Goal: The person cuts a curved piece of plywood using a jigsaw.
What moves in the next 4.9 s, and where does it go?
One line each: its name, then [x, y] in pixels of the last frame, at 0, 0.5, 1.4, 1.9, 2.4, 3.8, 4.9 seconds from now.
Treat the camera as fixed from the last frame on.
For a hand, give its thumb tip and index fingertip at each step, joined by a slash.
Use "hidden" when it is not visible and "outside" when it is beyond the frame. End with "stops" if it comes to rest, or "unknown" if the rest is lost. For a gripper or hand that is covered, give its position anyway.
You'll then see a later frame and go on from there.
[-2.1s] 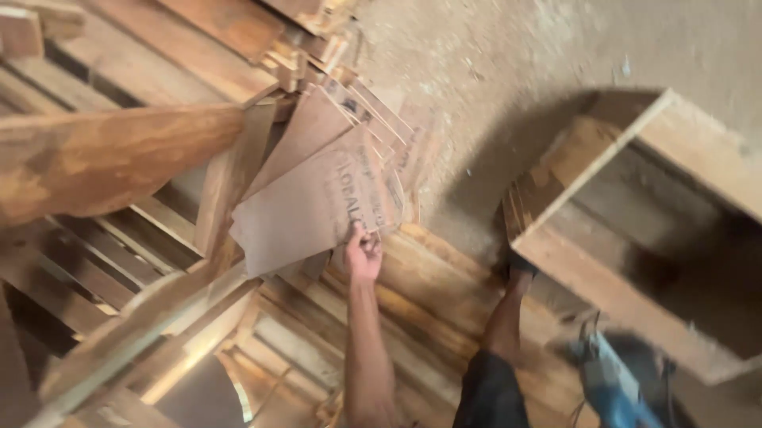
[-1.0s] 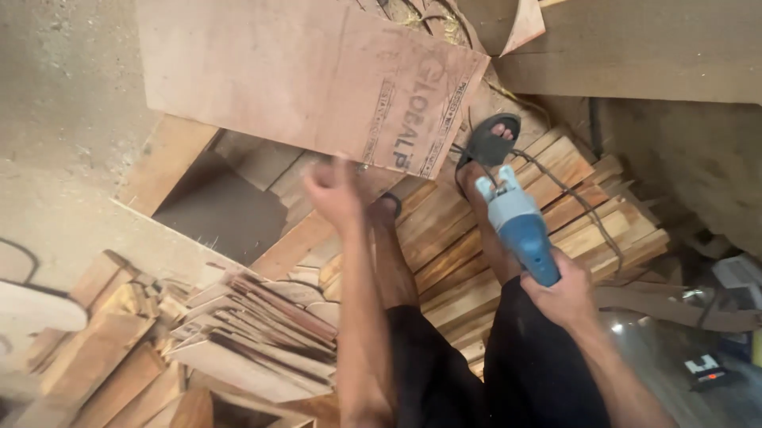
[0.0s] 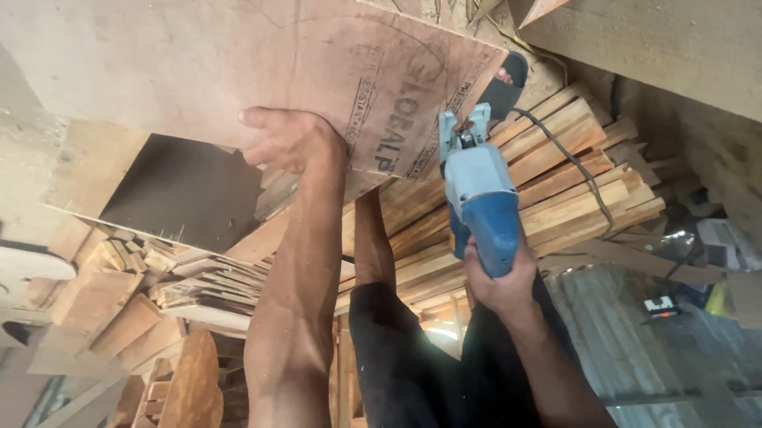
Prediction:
blue and grey jigsaw: [481, 196] [476, 197] [475, 194] [478, 187] [483, 175] [472, 122] [438, 83]
plywood sheet with GLOBAL print: [256, 71] [289, 51] [298, 62] [283, 48] [272, 36] [256, 33] [243, 39]
left hand: [242, 111]/[255, 147] [237, 61]/[236, 102] [232, 59]/[229, 103] [234, 65]/[234, 99] [228, 64]/[227, 99] [231, 75]/[229, 117] [233, 82]/[228, 118]
right hand: [469, 246]/[476, 234] [457, 243]/[461, 232] [460, 238]/[466, 226] [465, 232]/[471, 218] [471, 224]/[476, 211] [480, 185]/[490, 169] [467, 160]/[471, 128]

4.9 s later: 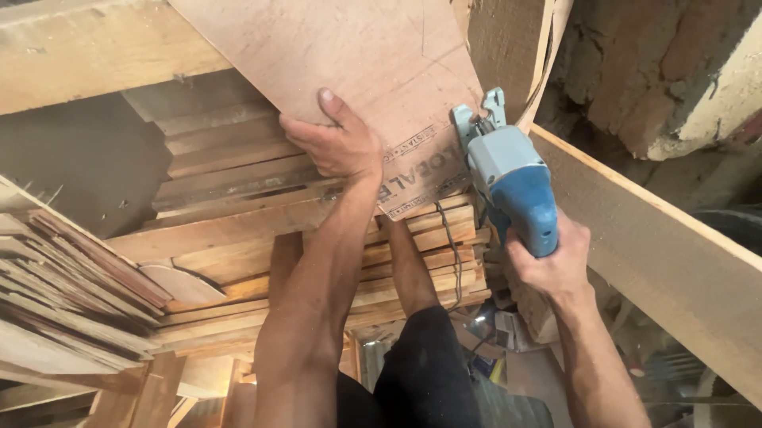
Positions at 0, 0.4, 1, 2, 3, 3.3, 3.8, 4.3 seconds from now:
blue and grey jigsaw: [510, 178] [510, 164] [502, 140] [482, 238] [480, 210] [484, 201] [486, 191] [478, 197]
plywood sheet with GLOBAL print: [351, 65] [350, 61] [347, 59] [435, 110] [429, 107] [431, 101] [432, 92] [431, 80]
left hand: [327, 92]/[279, 112] [324, 93]/[278, 114] [322, 91]/[277, 114] [401, 99]/[343, 73] [385, 87]/[350, 74] [386, 87]/[353, 75] [387, 85]/[351, 73] [391, 83]/[353, 70]
right hand: [513, 234]/[522, 214] [519, 226]/[529, 206] [527, 209]/[540, 189] [475, 279]/[478, 269] [477, 257]/[484, 242] [481, 250]/[490, 234] [481, 244]/[490, 230] [456, 236]/[460, 230]

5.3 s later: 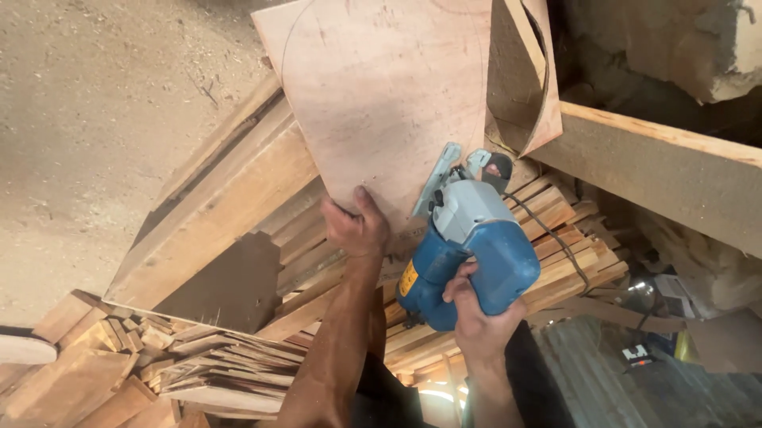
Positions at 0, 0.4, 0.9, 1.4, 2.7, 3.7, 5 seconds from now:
blue and grey jigsaw: [469, 238] [479, 226] [491, 207] [495, 190] [493, 143] [496, 112] [493, 42]
right hand: [462, 280]/[466, 269] [473, 268]/[479, 255] [485, 252]/[491, 239] [493, 234]/[498, 219] [498, 195]/[505, 175] [506, 163]/[512, 144] [540, 109]/[541, 75]

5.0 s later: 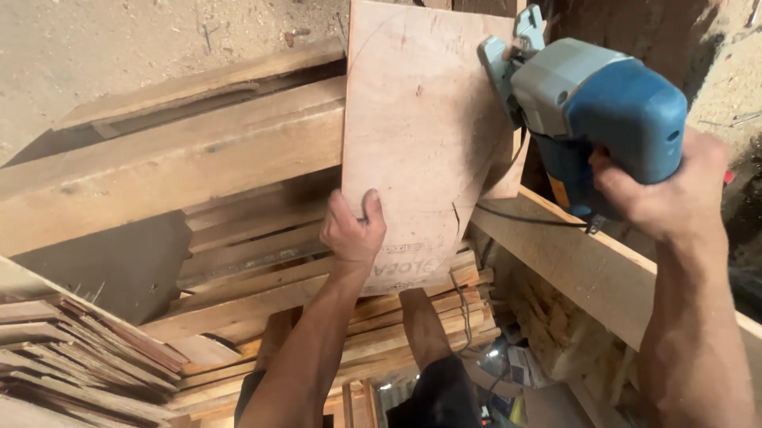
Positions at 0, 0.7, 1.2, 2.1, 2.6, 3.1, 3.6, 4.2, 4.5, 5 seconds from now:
blue and grey jigsaw: [586, 109] [515, 299] [471, 328] [491, 310] [499, 302] [507, 294] [520, 273] [524, 269] [524, 265] [524, 260]
plywood sheet with GLOBAL print: [419, 137] [379, 238] [394, 237] [408, 228] [407, 228] [407, 231] [393, 226] [383, 234] [378, 232] [371, 238]
left hand: [373, 193]/[342, 187] [342, 226]/[319, 227] [402, 194]/[357, 182] [400, 197]/[360, 182] [399, 198]/[360, 185] [400, 200]/[364, 189] [396, 199]/[355, 187] [395, 201]/[356, 189] [392, 200]/[352, 187] [390, 203]/[352, 194]
right hand: [606, 168]/[609, 146] [510, 328]/[510, 319] [460, 353]/[468, 348] [481, 338]/[486, 331] [491, 334]/[496, 326] [500, 332]/[504, 326] [517, 318]/[523, 305] [522, 311]/[526, 301] [524, 310]/[529, 299] [529, 307]/[533, 289]

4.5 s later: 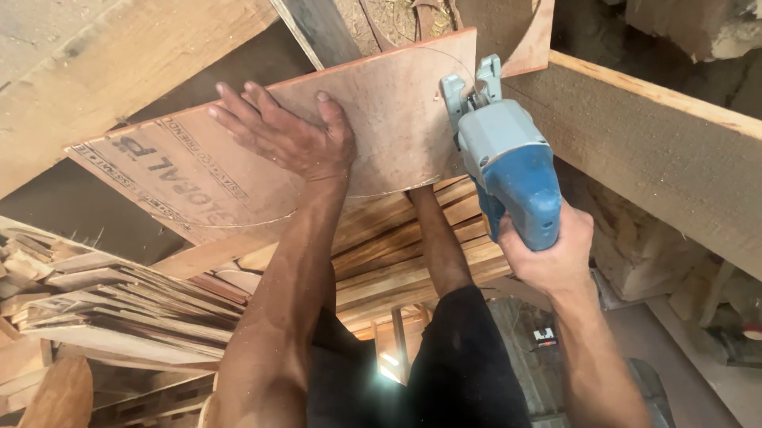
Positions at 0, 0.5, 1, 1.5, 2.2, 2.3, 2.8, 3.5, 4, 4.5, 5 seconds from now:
blue and grey jigsaw: [506, 158] [502, 149] [500, 136] [498, 126] [489, 121] [487, 119] [470, 116] [465, 107] [474, 102] [469, 112] [464, 103]
plywood sheet with GLOBAL print: [304, 140] [291, 149] [274, 154] [259, 166] [247, 177] [245, 178] [242, 181] [236, 184] [229, 186] stops
left hand: [314, 94]/[248, 83] [313, 99]/[239, 89] [308, 103]/[232, 91] [306, 106]/[231, 97] [303, 108]/[230, 104] [303, 108]/[229, 104] [297, 110]/[228, 106] [288, 113]/[224, 107] [288, 113]/[226, 107] stops
right hand: [506, 220]/[515, 204] [511, 215]/[517, 190] [522, 214]/[534, 187] [533, 207]/[545, 174] [533, 198]/[540, 166] [532, 199]/[537, 164] [519, 193]/[515, 146] [524, 180]/[509, 137] [535, 189]/[540, 148] [528, 191]/[535, 158] [525, 186]/[529, 151]

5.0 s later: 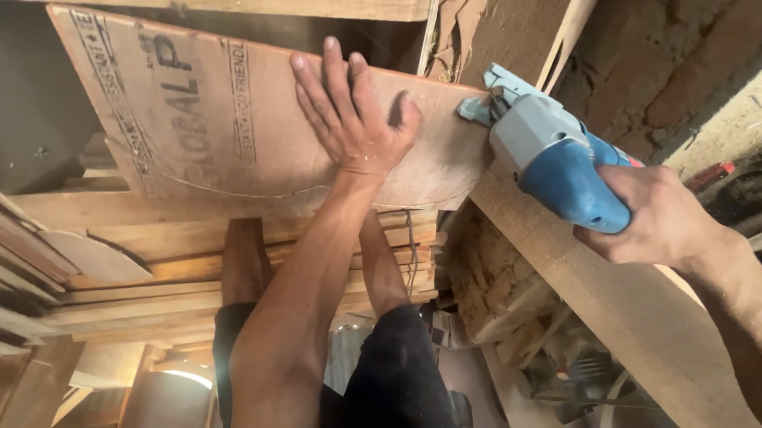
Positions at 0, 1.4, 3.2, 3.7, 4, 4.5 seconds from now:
blue and grey jigsaw: [552, 152] [494, 330] hidden hidden hidden [313, 280]
plywood sheet with GLOBAL print: [289, 128] outside outside outside hidden hidden
plain rectangular plywood sheet: outside outside outside outside outside [175, 101]
left hand: [394, 93]/[348, 55] [422, 266]/[429, 247] outside outside outside outside
right hand: [582, 230]/[598, 205] [484, 368]/[486, 349] unknown

